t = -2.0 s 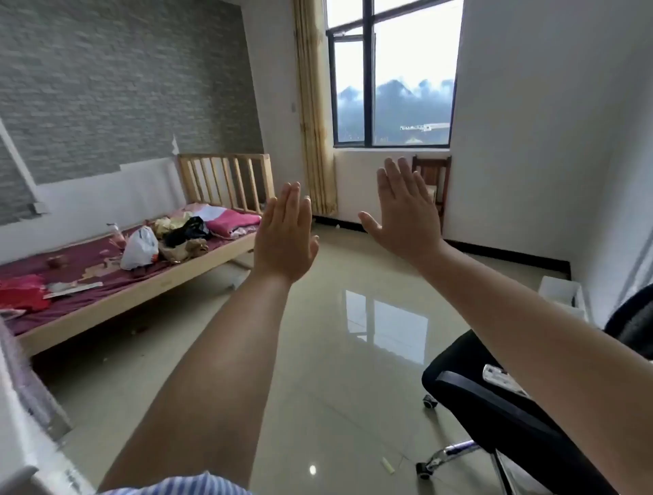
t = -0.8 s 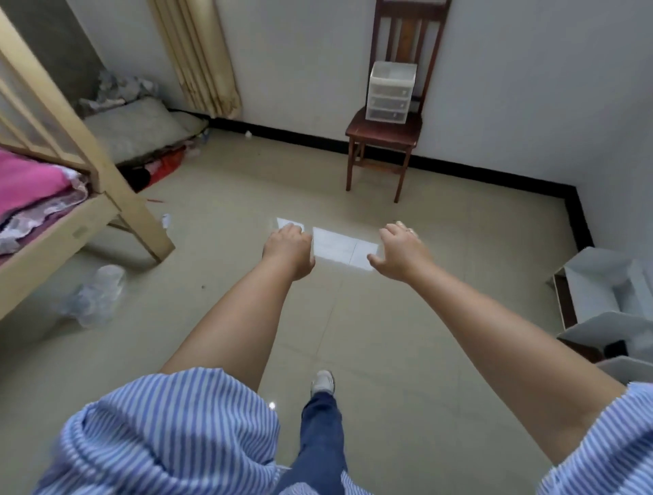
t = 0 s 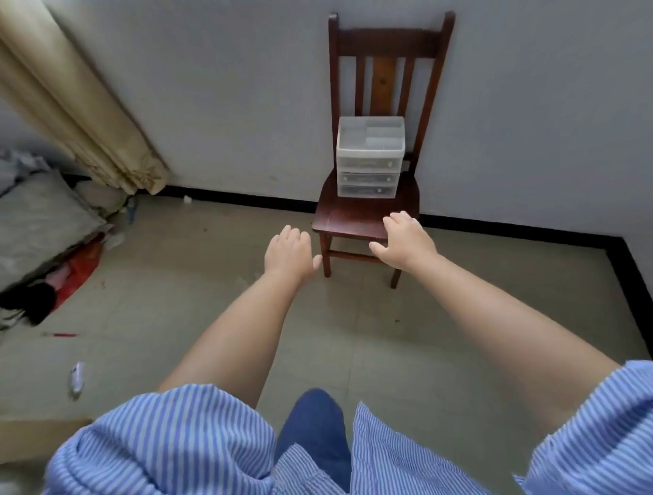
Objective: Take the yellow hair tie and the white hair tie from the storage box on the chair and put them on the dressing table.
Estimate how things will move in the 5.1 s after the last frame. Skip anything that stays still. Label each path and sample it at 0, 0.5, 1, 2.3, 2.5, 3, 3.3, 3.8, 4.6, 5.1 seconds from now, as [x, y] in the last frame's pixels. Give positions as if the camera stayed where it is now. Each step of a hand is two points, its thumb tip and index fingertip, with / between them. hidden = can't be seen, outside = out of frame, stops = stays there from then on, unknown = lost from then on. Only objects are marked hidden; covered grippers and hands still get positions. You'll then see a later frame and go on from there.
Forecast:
yellow hair tie: hidden hidden hidden [364, 178] [354, 163] [346, 157] [391, 139] [360, 274] hidden hidden
white scrunchie hair tie: hidden hidden hidden [374, 172] [379, 200] [365, 163] [402, 147] [550, 221] hidden hidden
clear plastic organizer drawer: [369, 164] [369, 164] [367, 168] [368, 184] [370, 191] [363, 174] hidden hidden hidden hidden
left hand: [316, 253]/[299, 245] [340, 157]/[331, 143] [348, 164]/[343, 151] [360, 180]/[358, 183] [352, 169]/[351, 163] [341, 159]/[343, 156] [386, 134]/[387, 141] [543, 190]/[543, 203] unknown
right hand: [372, 243]/[388, 231] [359, 164]/[376, 155] [363, 166]/[367, 166] [378, 176]/[377, 173] [379, 196]/[371, 198] [365, 162]/[361, 167] [405, 143]/[406, 151] [558, 216]/[559, 236] unknown

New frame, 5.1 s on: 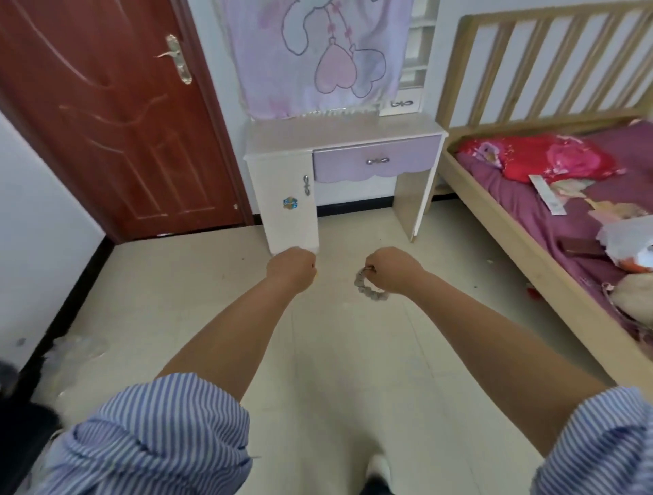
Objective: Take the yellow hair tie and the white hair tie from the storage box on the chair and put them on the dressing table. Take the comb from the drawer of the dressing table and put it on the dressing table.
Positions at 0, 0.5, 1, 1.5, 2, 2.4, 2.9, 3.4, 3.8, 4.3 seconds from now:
white scrunchie hair tie: [371, 285] [355, 156] [323, 111] [300, 125] [305, 128] stops
teal rat-tail comb: hidden hidden hidden hidden hidden hidden hidden [347, 167] [344, 178] [341, 187]
left hand: [305, 265]/[305, 270] [322, 148]/[320, 156] [301, 111]/[299, 117] [285, 126]/[282, 129] [310, 136]/[306, 134] [356, 159]/[353, 151] [358, 159]/[353, 157] [357, 174]/[359, 172] [344, 179]/[343, 182] [345, 186]/[342, 188]
right hand: [368, 267]/[367, 280] [353, 147]/[356, 156] [322, 102]/[325, 109] [304, 123]/[300, 124] [339, 134]/[335, 127] [391, 164]/[387, 158] [375, 171]/[378, 170] [384, 180]/[383, 179] [366, 167]/[361, 168] [362, 176]/[359, 177]

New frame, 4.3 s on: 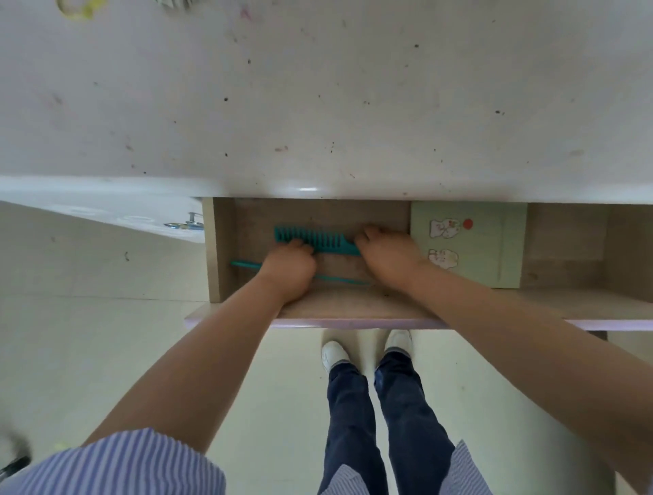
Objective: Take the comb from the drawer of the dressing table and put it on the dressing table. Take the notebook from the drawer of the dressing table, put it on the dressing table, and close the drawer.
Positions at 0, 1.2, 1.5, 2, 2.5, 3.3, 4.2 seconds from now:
wooden drawer with lilac front: [439, 291] [439, 291] [439, 291] [439, 291] [439, 291] [439, 291] [463, 283]
teal rat-tail comb: [296, 274] [313, 111] [311, 89] [281, 54] [286, 62] stops
teal wide-tooth comb: [342, 245] [383, 63] [398, 68] [381, 67] [379, 61] stops
light green notebook: [469, 244] [469, 244] [469, 244] [469, 244] [467, 245] [516, 256] [559, 72]
left hand: [308, 267]/[307, 254] [318, 134]/[331, 132] [297, 125]/[318, 96] [264, 110]/[289, 51] [408, 263]/[398, 256] [422, 281]/[435, 293] [413, 342]/[418, 266]
right hand: [367, 248]/[361, 232] [409, 79]/[409, 60] [384, 88]/[396, 75] [386, 92]/[393, 54] [491, 263]/[514, 247] [578, 275]/[588, 262] [505, 354]/[491, 279]

